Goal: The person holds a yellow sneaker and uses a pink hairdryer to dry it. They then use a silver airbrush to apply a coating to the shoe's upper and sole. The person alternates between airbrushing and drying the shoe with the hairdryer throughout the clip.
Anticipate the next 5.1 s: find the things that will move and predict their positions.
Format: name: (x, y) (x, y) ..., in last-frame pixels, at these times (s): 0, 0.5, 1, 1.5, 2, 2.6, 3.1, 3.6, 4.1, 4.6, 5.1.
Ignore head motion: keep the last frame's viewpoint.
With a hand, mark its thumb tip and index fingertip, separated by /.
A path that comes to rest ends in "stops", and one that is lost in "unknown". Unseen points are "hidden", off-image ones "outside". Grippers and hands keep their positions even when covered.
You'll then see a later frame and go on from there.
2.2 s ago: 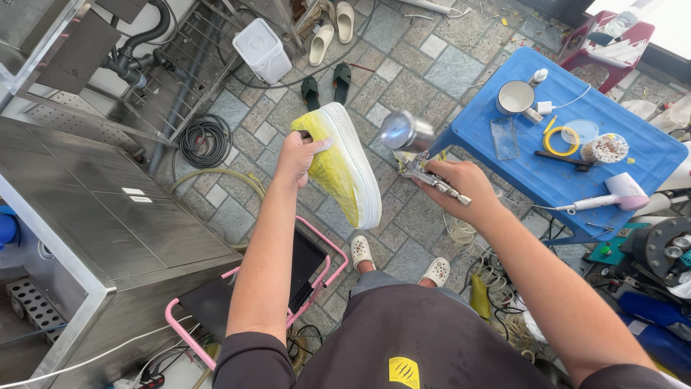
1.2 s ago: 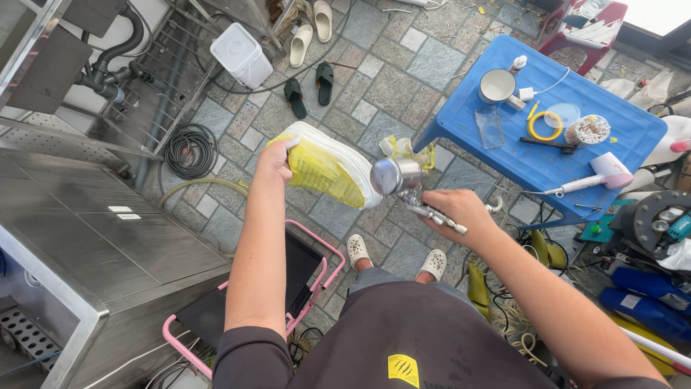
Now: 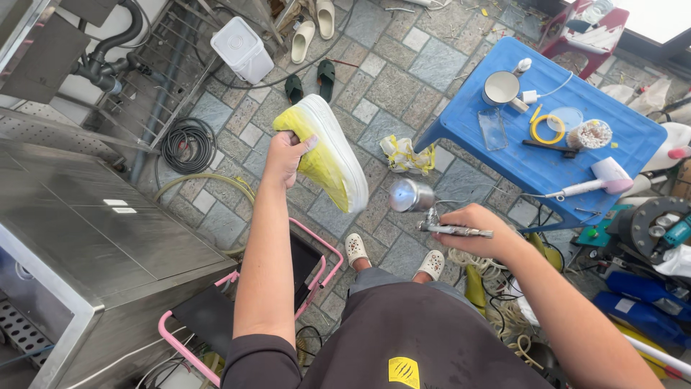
yellow sneaker with white sole: (327, 155) (338, 169) (333, 166) (312, 169) (295, 199) (326, 196) (316, 168) (324, 176) (330, 180) (331, 178) (340, 189)
silver airbrush spray gun: (430, 214) (426, 166) (425, 206) (475, 187) (477, 199) (463, 203) (415, 189) (408, 198) (410, 193) (411, 185) (433, 159)
left hand: (315, 137)/(315, 128) (333, 146)/(337, 142) (322, 136)/(324, 136) (318, 173)/(307, 180) (289, 170)/(277, 182) (322, 197)/(318, 191) (301, 153)/(290, 168) (301, 152)/(298, 168) (308, 156)/(303, 171) (306, 154)/(307, 166) (310, 170)/(315, 184)
right hand: (437, 239)/(444, 235) (424, 191)/(436, 189) (430, 228)/(436, 219) (454, 199)/(447, 196) (459, 214)/(452, 212) (451, 223)/(451, 219) (421, 212)/(428, 203) (418, 220)/(423, 213) (421, 217)/(429, 214) (419, 211)/(425, 208) (422, 182)/(434, 183)

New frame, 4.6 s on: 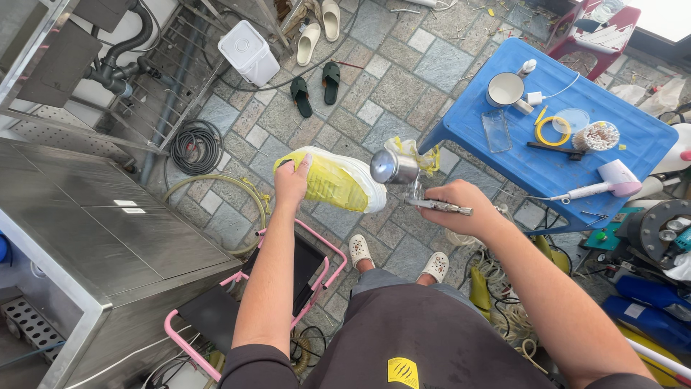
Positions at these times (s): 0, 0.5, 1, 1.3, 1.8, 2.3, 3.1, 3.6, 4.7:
yellow sneaker with white sole: (334, 179) (343, 189) (341, 185) (344, 186) (351, 196) (336, 202) (345, 190) (350, 205) (350, 190)
silver airbrush spray gun: (412, 187) (435, 161) (411, 204) (419, 194) (432, 184) (455, 199) (472, 197) (431, 180) (428, 169)
left hand: (308, 156)/(310, 167) (313, 171)/(318, 185) (314, 173)/(325, 183) (314, 173)/(327, 186) (316, 176)/(325, 189) (331, 205)/(327, 195) (328, 217)/(318, 206) (330, 203)/(323, 199) (327, 188)/(321, 186)
right hand: (421, 213)/(428, 210) (424, 184)/(436, 185) (414, 232)/(425, 230) (423, 222)/(433, 223) (431, 208)/(437, 207) (452, 228)/(460, 231) (455, 219)/(467, 222) (427, 200)/(438, 201) (417, 190)/(431, 197)

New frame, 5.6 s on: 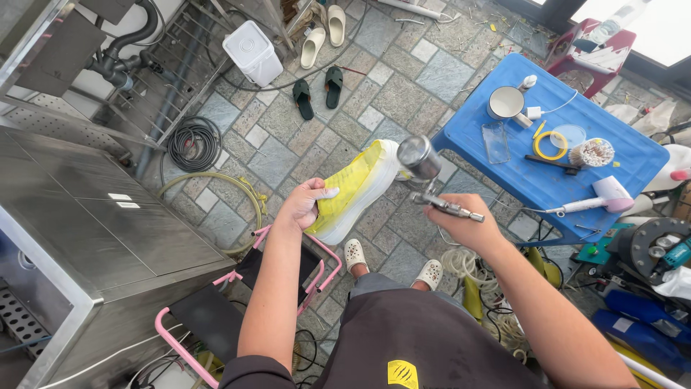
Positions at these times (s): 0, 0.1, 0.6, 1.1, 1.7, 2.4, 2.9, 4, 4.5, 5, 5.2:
yellow sneaker with white sole: (353, 192) (357, 192) (380, 190) (414, 181) (447, 239) (543, 329) (567, 337) (591, 339) (590, 336) (585, 340) (587, 333)
silver airbrush spray gun: (428, 183) (449, 169) (464, 202) (445, 243) outside outside outside outside outside outside outside
left hand: (332, 190)/(319, 188) (334, 192)/(318, 189) (354, 188)/(342, 182) (394, 167)/(393, 168) (431, 221)/(426, 200) (539, 311)/(541, 294) (566, 323)/(573, 312) (592, 325)/(600, 316) (591, 322)/(599, 311) (583, 323)/(593, 311) (584, 318)/(592, 306)
right hand: (427, 210)/(433, 215) (440, 195)/(445, 202) (457, 227)/(467, 238) (451, 272)/(461, 281) (550, 386)/(562, 375) outside outside outside outside outside outside

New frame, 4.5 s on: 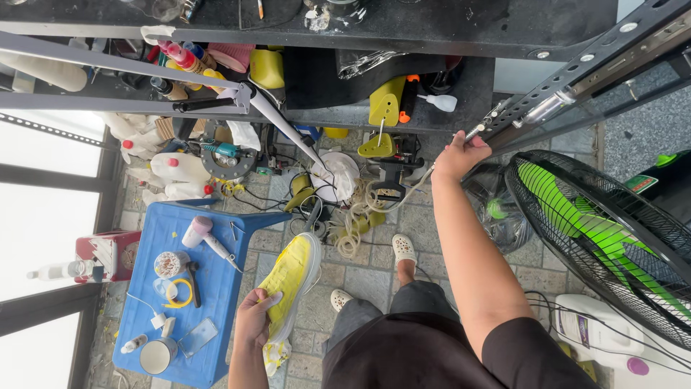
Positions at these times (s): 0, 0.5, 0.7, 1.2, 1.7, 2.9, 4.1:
yellow sneaker with white sole: (289, 284) (295, 284) (288, 287) (254, 335) outside outside outside
silver airbrush spray gun: (514, 117) (515, 122) (515, 131) (515, 131) hidden hidden hidden
pink and white hairdryer: (201, 234) (201, 234) (201, 234) (201, 234) (201, 234) (227, 324) outside
left hand: (277, 295)/(264, 299) (282, 297)/(267, 302) (277, 300)/(264, 305) (260, 359)/(243, 356) outside outside outside
right hand: (461, 133)/(471, 138) (458, 134)/(469, 142) (449, 153)/(471, 156) (329, 216)/(332, 206) (299, 245)/(290, 228) outside outside

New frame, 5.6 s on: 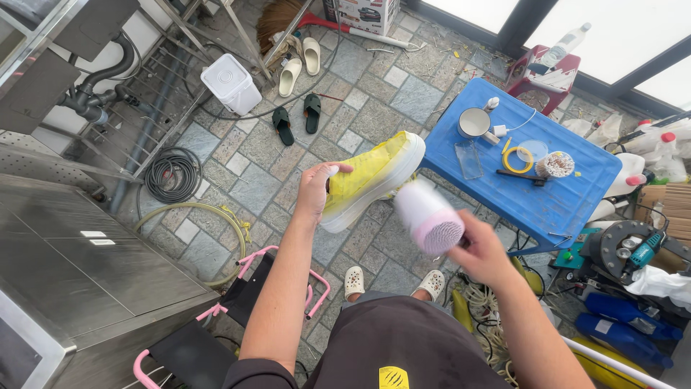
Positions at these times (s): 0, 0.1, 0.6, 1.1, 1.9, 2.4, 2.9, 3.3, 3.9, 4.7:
yellow sneaker with white sole: (370, 178) (371, 182) (372, 181) (367, 178) (371, 173) (375, 176) (363, 192) (373, 193) (366, 195) (347, 206)
pink and white hairdryer: (431, 218) (465, 195) (470, 195) (433, 211) (400, 260) (443, 216) (477, 204) (437, 231) (444, 215) (439, 223)
left hand: (333, 168)/(348, 171) (334, 170)/(349, 172) (332, 171)/(350, 172) (332, 165)/(347, 158) (334, 168)/(352, 161) (331, 170)/(351, 182) (334, 178)/(336, 193) (351, 188)/(336, 198) (353, 198)/(329, 202) (331, 203)/(313, 215)
right hand: (441, 248)/(439, 224) (461, 226)/(468, 204) (464, 225)/(472, 206) (442, 245)/(440, 223) (418, 280)/(417, 260) (444, 245)/(450, 223) (472, 231)/(483, 211) (443, 253)/(449, 232) (440, 243)/(451, 225) (431, 244)/(431, 229)

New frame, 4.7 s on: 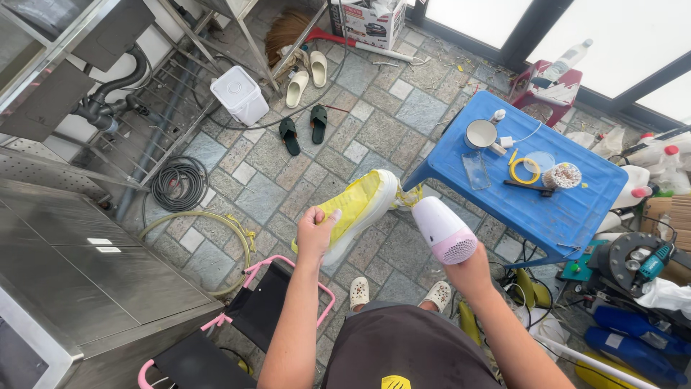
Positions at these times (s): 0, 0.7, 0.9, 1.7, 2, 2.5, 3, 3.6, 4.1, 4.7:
yellow sneaker with white sole: (353, 214) (356, 203) (357, 203) (358, 204) (348, 211) (335, 237) (351, 227) (365, 223) (372, 219) (364, 211)
pink and white hairdryer: (445, 231) (397, 274) (401, 260) (416, 215) (402, 247) (404, 237) (416, 219) (433, 207) (442, 211) (434, 219)
left hand: (338, 211)/(320, 223) (335, 198)/(323, 206) (335, 196)/(326, 204) (344, 192)/(337, 185) (341, 204)/(328, 194) (333, 229)/(326, 206) (350, 223)/(346, 186) (357, 231)/(372, 197) (367, 221)/(369, 203) (367, 211)/(363, 193)
right hand: (437, 252)/(437, 237) (414, 291)/(403, 274) (414, 277)/(408, 257) (421, 244)/(419, 222) (412, 268)/(407, 251) (413, 258)/(407, 241) (422, 250)/(420, 236) (440, 242)/(438, 231) (452, 241)/(447, 232) (443, 242)/(436, 219)

